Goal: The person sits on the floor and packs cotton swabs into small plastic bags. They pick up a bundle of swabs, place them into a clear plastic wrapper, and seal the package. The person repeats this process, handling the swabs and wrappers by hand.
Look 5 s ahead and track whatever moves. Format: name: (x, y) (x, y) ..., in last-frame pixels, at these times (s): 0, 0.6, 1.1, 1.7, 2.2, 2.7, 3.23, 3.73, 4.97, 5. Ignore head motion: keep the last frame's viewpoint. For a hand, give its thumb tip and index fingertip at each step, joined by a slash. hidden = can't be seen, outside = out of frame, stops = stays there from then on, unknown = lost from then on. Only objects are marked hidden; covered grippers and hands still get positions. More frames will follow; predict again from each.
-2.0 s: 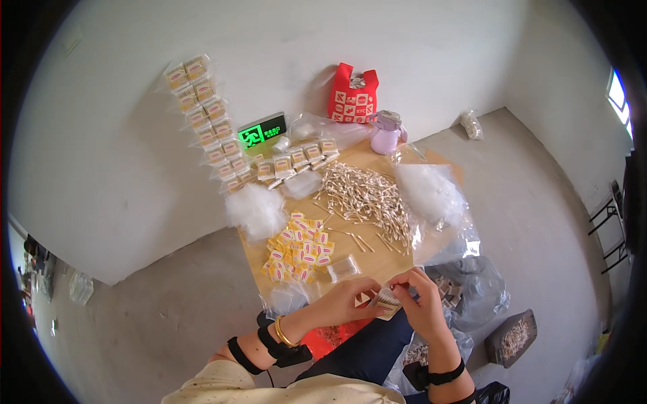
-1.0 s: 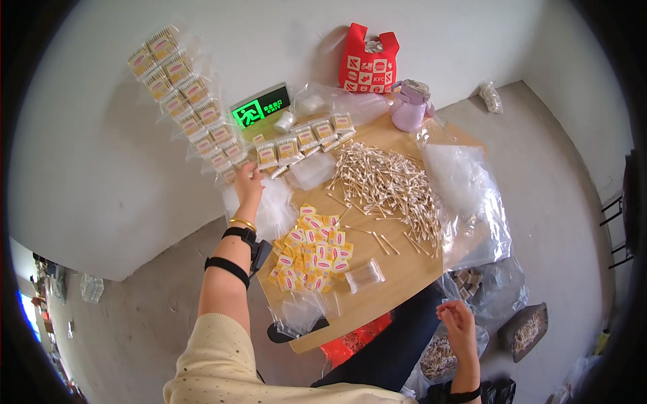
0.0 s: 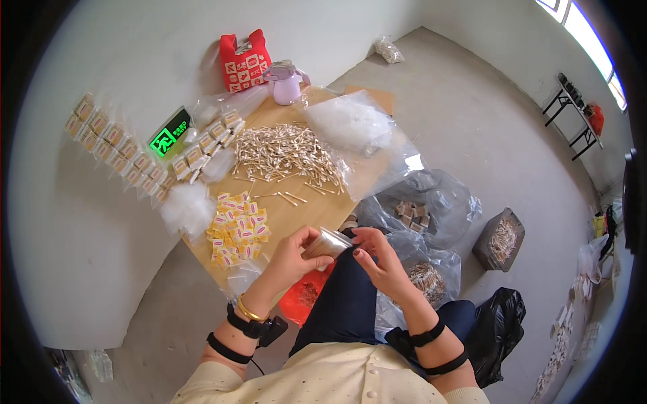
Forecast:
clear unlabeled bag of cotton swabs: (329, 244) (381, 256) (395, 285) (337, 231) (298, 226) (298, 223) (308, 223) (321, 218) (427, 312) (431, 313)
left hand: (330, 260)/(321, 240) (388, 265)/(382, 240) (399, 290)/(415, 258) (330, 226)/(332, 222) (279, 208)/(296, 221) (285, 210)/(303, 222) (279, 239)/(297, 245) (307, 238)/(322, 244) (404, 297)/(427, 288) (407, 300)/(430, 292)
right hand: (356, 252)/(357, 239) (407, 242)/(400, 249) (402, 258)/(396, 250) (364, 208)/(368, 220) (312, 204)/(322, 217) (308, 200)/(319, 215) (310, 209)/(319, 214) (327, 201)/(336, 208) (429, 326)/(448, 277) (430, 331)/(449, 282)

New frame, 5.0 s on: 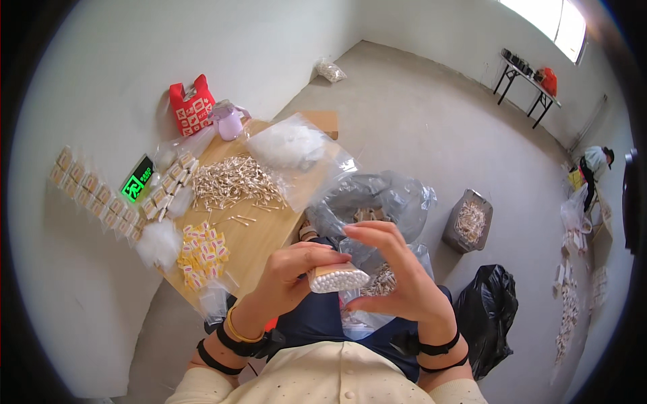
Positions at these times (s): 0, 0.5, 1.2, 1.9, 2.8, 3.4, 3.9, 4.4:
clear unlabeled bag of cotton swabs: (339, 278) (377, 299) (400, 284) (407, 283) (390, 268) (392, 251) (394, 258) (392, 260)
left hand: (328, 275)/(342, 262) (363, 288)/(367, 270) (394, 308)/(405, 279) (403, 296)/(425, 274) (386, 262)/(374, 228) (385, 264)/(380, 241) (380, 269)/(385, 250) (378, 271)/(382, 252)
right hand: (348, 298)/(344, 245) (356, 310)/(342, 284) (396, 294)/(395, 268) (413, 286)/(413, 269) (396, 279)/(393, 254) (399, 262)/(404, 231) (401, 269)/(409, 246) (396, 273)/(407, 250)

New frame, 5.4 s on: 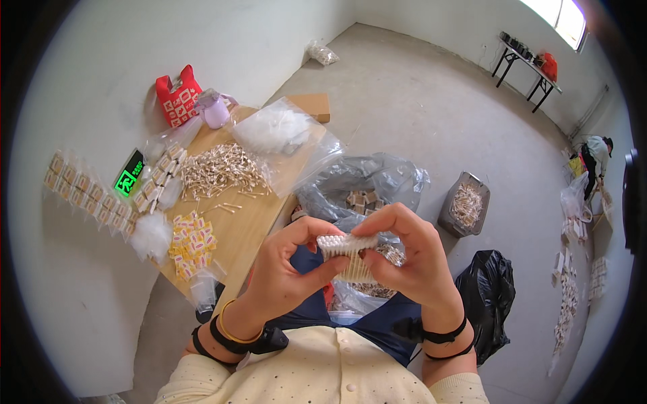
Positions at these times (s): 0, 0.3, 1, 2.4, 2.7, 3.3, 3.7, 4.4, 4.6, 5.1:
clear unlabeled bag of cotton swabs: (350, 256) (346, 246) (343, 249) (346, 254) (345, 255) (342, 252) (344, 251) (343, 255) (340, 253) (329, 237)
left hand: (345, 262)/(340, 234) (342, 245)/(342, 221) (339, 244)/(338, 224) (347, 251)/(340, 230) (348, 251)/(338, 230) (349, 251)/(339, 227) (348, 248)/(340, 225) (351, 253)/(344, 228) (349, 250)/(341, 226) (347, 243)/(335, 221)
right hand: (367, 255)/(363, 230) (362, 240)/(359, 221) (355, 241)/(356, 225) (373, 246)/(362, 227) (370, 246)/(361, 226) (364, 243)/(356, 226) (373, 243)/(357, 223) (367, 241)/(357, 227) (368, 240)/(365, 225) (360, 242)/(368, 231)

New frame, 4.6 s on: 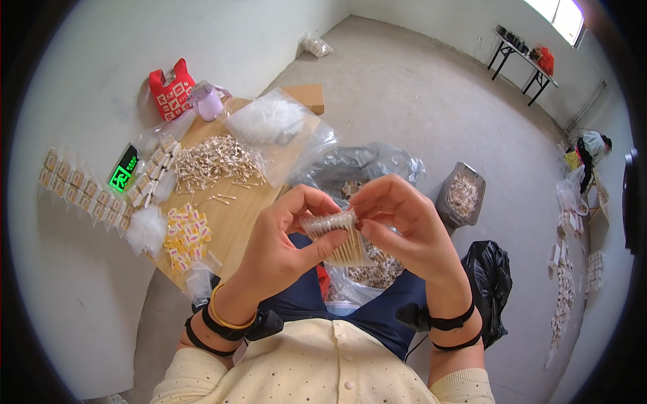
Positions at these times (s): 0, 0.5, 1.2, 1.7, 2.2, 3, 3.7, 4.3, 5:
clear unlabeled bag of cotton swabs: (336, 238) (324, 221) (327, 227) (331, 227) (316, 219) (347, 227) (368, 227) (344, 227) (355, 215)
left hand: (344, 235)/(336, 211) (342, 228)/(329, 206) (342, 233)/(330, 212) (338, 231)/(333, 212) (334, 223)/(320, 205) (328, 223)/(325, 195) (355, 238)/(360, 205) (343, 240)/(350, 209) (339, 232)/(336, 194)
right hand: (364, 224)/(360, 209) (356, 227)/(363, 215) (353, 230)/(361, 221) (351, 231)/(363, 219) (345, 232)/(342, 215) (364, 237)/(371, 217) (379, 237)/(388, 219) (365, 234)/(373, 222) (366, 228)/(375, 196)

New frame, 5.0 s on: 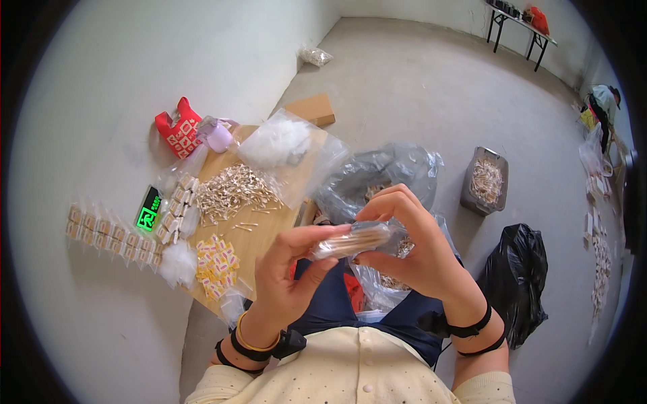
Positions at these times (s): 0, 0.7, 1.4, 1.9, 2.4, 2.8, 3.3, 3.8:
clear unlabeled bag of cotton swabs: (351, 241) (306, 240) (240, 260) (259, 257) (261, 254) (262, 254) (268, 238) (269, 236)
left hand: (337, 260)/(328, 224) (313, 255)/(300, 228) (220, 248)/(234, 250) (243, 251)/(253, 255) (246, 251)/(258, 254) (251, 252)/(268, 252) (253, 268)/(270, 269) (265, 257)/(276, 257)
right hand: (364, 252)/(367, 221) (326, 206)/(332, 211) (234, 237)/(250, 246) (255, 234)/(262, 244) (257, 232)/(263, 245) (251, 234)/(263, 239) (263, 229)/(270, 229) (265, 221)/(273, 223)

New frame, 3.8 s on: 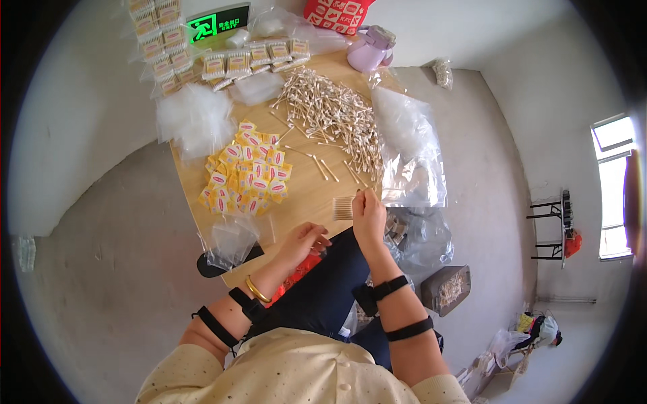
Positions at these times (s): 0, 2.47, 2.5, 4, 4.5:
clear unlabeled bag of cotton swabs: (345, 208) (459, 367) (459, 367) (457, 297) (449, 303)
left hand: (321, 223)/(327, 230) (438, 372)/(465, 367) (438, 372)/(465, 367) (451, 308)/(448, 290) (439, 329)/(438, 314)
right hand: (358, 193)/(361, 203) (447, 373)/(470, 363) (448, 373)/(471, 363) (445, 325)/(454, 312) (432, 318)/(439, 318)

